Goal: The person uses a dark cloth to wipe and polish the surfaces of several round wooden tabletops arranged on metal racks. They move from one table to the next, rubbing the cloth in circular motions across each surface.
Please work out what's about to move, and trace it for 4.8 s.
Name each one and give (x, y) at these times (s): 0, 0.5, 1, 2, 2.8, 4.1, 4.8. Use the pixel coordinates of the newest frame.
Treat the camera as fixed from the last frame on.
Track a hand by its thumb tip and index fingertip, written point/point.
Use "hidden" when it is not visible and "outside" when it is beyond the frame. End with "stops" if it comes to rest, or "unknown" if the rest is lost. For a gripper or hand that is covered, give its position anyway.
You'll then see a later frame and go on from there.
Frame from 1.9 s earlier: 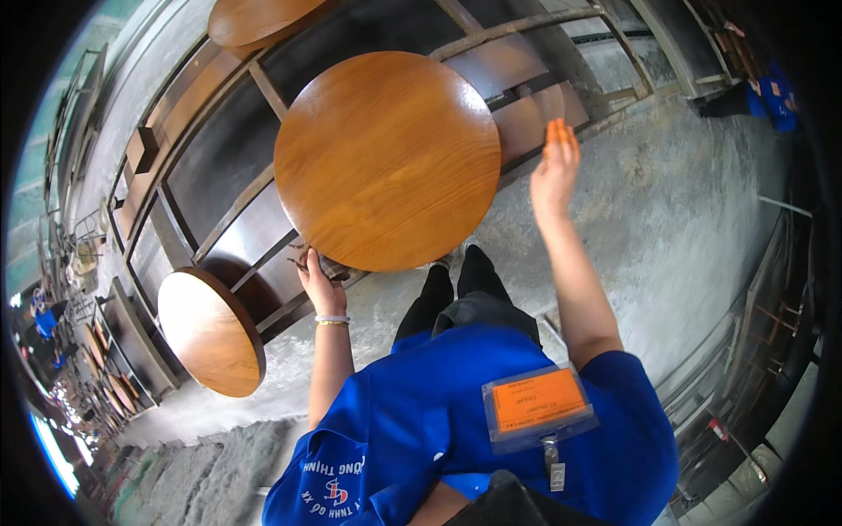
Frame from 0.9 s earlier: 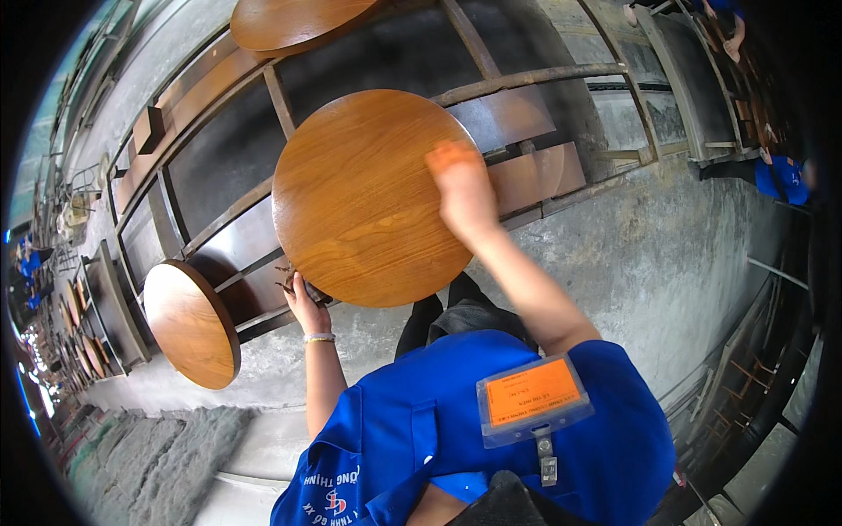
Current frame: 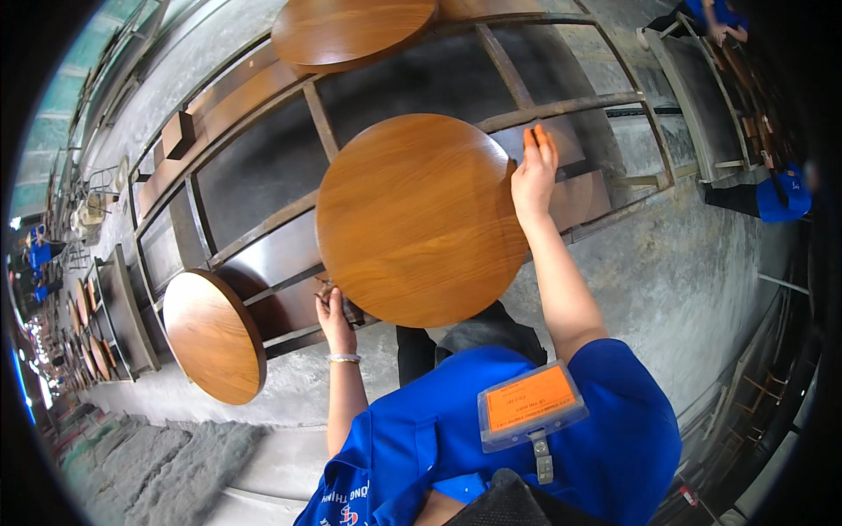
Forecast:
striped grey-brown cloth wad: (342, 304) (320, 299) (339, 286) (341, 287) (299, 282) (366, 275) (383, 302)
left hand: (333, 290)/(332, 286) (320, 291)/(315, 280) (341, 280)/(337, 268) (336, 276)/(337, 268) (287, 278)/(289, 267) (382, 282)/(357, 272) (397, 305)/(374, 298)
right hand: (521, 156)/(519, 132) (381, 145)/(367, 131) (382, 170)/(363, 156) (359, 265)/(342, 246) (577, 231)/(578, 209) (671, 241)/(674, 231) (675, 224)/(679, 215)

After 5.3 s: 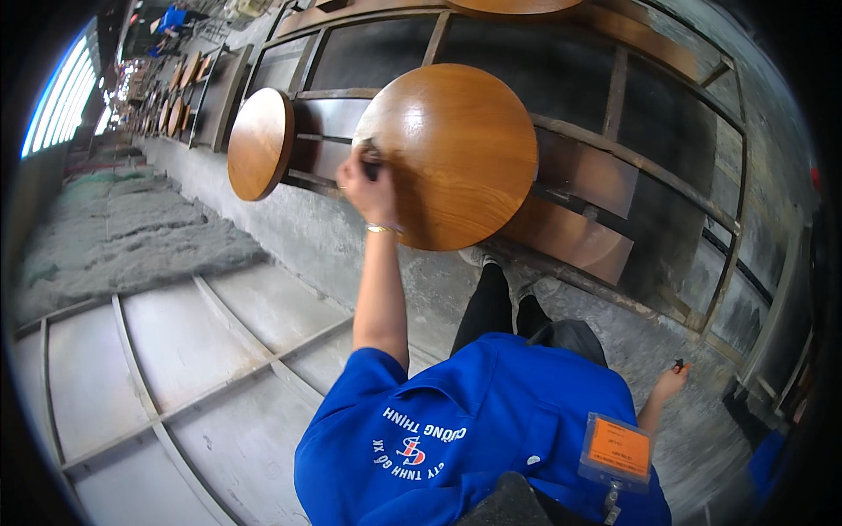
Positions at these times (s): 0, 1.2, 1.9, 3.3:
striped grey-brown cloth wad: (370, 159) (559, 162) (535, 109) (391, 180)
dark brown cloth wad: (679, 364) (652, 396) (628, 415) hidden
left hand: (388, 168)/(370, 152) (541, 175)/(552, 148) (528, 129)/(536, 104) (390, 192)/(384, 171)
right hand: (677, 369)/(688, 363) (652, 398)/(664, 396) (628, 414)/(640, 414) (675, 403)/(687, 399)

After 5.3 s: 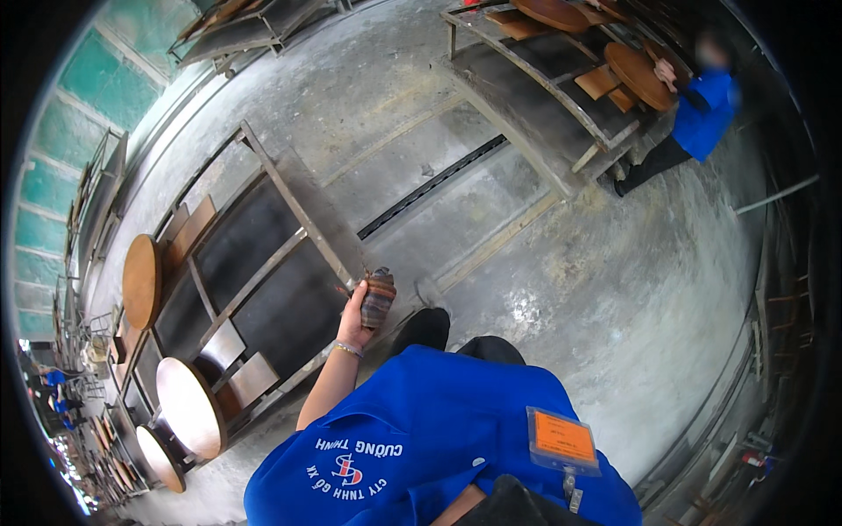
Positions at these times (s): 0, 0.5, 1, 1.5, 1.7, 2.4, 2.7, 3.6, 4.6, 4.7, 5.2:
striped grey-brown cloth wad: (378, 297) (368, 169) (346, 170) (332, 181) (304, 154) (228, 118) (221, 138) (170, 184) (173, 202) (172, 205) (169, 219)
dark brown cloth wad: hidden (559, 229) (461, 102) (364, 19) (317, 18) (231, 63) (195, 92) (143, 182) hidden hidden hidden
left hand: (360, 283)/(376, 282) (353, 156)/(364, 160) (334, 158)/(338, 165) (318, 179)/(328, 184) (289, 151)/(294, 160) (218, 121)/(221, 126) (211, 144)/(215, 147) (164, 190)/(170, 195) (171, 206)/(179, 210) (171, 207)/(178, 212) (166, 221)/(176, 228)
right hand: (535, 377)/(532, 375) (556, 221)/(555, 220) (511, 159)/(512, 161) (377, 12)/(358, 18) (323, 9)/(312, 18) (226, 59)/(224, 66) (190, 92)/(188, 97) (137, 190)/(140, 191) (152, 297)/(150, 310) (151, 299)/(150, 311) (161, 286)/(161, 296)

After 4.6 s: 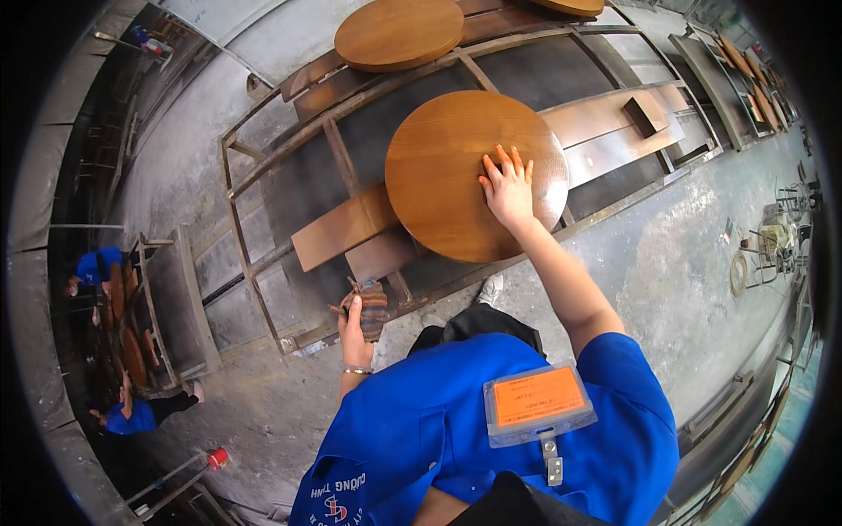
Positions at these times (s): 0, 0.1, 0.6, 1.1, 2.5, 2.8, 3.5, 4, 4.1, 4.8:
striped grey-brown cloth wad: (370, 310) (373, 307) (388, 287) (375, 282) (324, 326) (336, 297) (326, 314) (323, 325) (317, 332) (311, 338)
left hand: (357, 297)/(360, 290) (361, 297)/(363, 289) (383, 282)/(375, 265) (370, 275)/(367, 265) (318, 316)/(315, 309) (326, 294)/(325, 286) (314, 306)/(314, 295) (313, 316)/(313, 307) (307, 323)/(307, 315) (301, 327)/(300, 320)
right hand: (482, 178)/(488, 157) (485, 175)/(491, 155) (448, 190)/(437, 169) (401, 189)/(387, 169) (537, 130)/(546, 105) (403, 145)/(394, 117) (408, 125)/(396, 101) (409, 112)/(399, 86) (454, 99)/(445, 72) (535, 112)/(548, 86)

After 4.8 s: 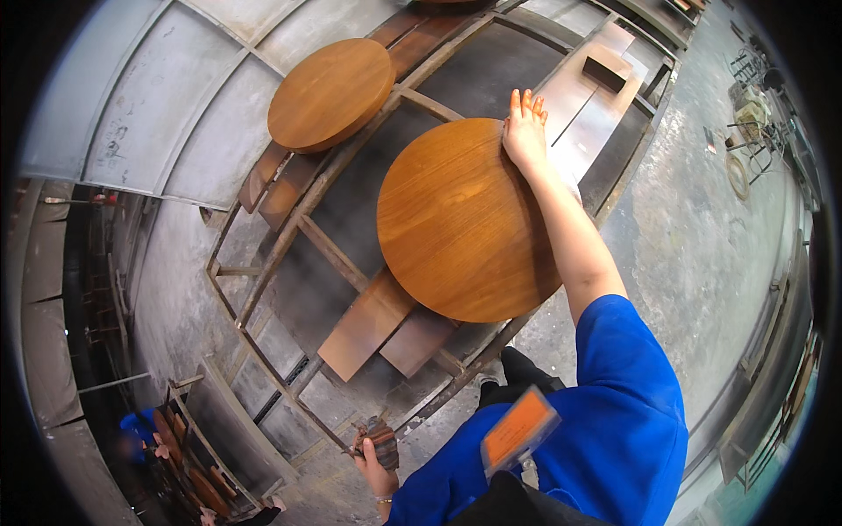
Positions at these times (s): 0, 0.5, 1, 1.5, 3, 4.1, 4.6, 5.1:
striped grey-brown cloth wad: (380, 442) (377, 430) (378, 384) (377, 389) (358, 404) (358, 410) (375, 377) (374, 367)
left hand: (366, 438)/(363, 428) (365, 423)/(359, 411) (366, 387)/(360, 372) (363, 387)/(358, 374) (343, 398)/(345, 383) (343, 405)/(346, 392) (355, 374)/(357, 359) (351, 362)/(355, 353)
right hand: (507, 122)/(509, 88) (490, 147)/(486, 113) (404, 239)/(387, 215) (424, 285)/(408, 258) (491, 271)/(484, 236) (463, 251)/(447, 226) (453, 255)/(434, 232) (485, 202)/(472, 176)

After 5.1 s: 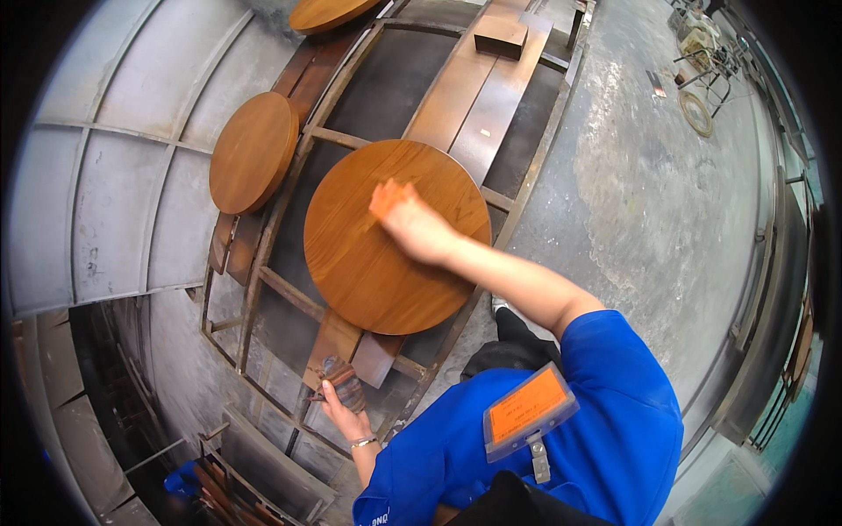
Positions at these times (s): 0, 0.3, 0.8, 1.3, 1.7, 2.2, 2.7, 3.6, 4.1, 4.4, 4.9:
striped grey-brown cloth wad: (343, 384) (350, 382) (339, 382) (336, 387) (331, 417) (334, 417) (334, 411) (339, 414) (339, 358) (319, 250) (334, 167)
left hand: (321, 384)/(327, 376) (329, 384)/(333, 375) (317, 382)/(323, 371) (317, 386)/(319, 374) (313, 417)/(315, 406) (316, 418)/(316, 407) (318, 412)/(318, 399) (323, 415)/(324, 405) (325, 360)/(320, 348) (329, 247)/(302, 244) (345, 178)/(328, 163)
right hand: (399, 222)/(382, 203) (467, 142)/(460, 117) (490, 162)/(485, 131) (384, 317)/(359, 299) (412, 247)/(402, 216) (473, 194)/(474, 163) (402, 206)/(390, 185) (386, 161)/(381, 131) (429, 91)/(425, 76) (583, 112)/(589, 94) (672, 188)/(679, 177)

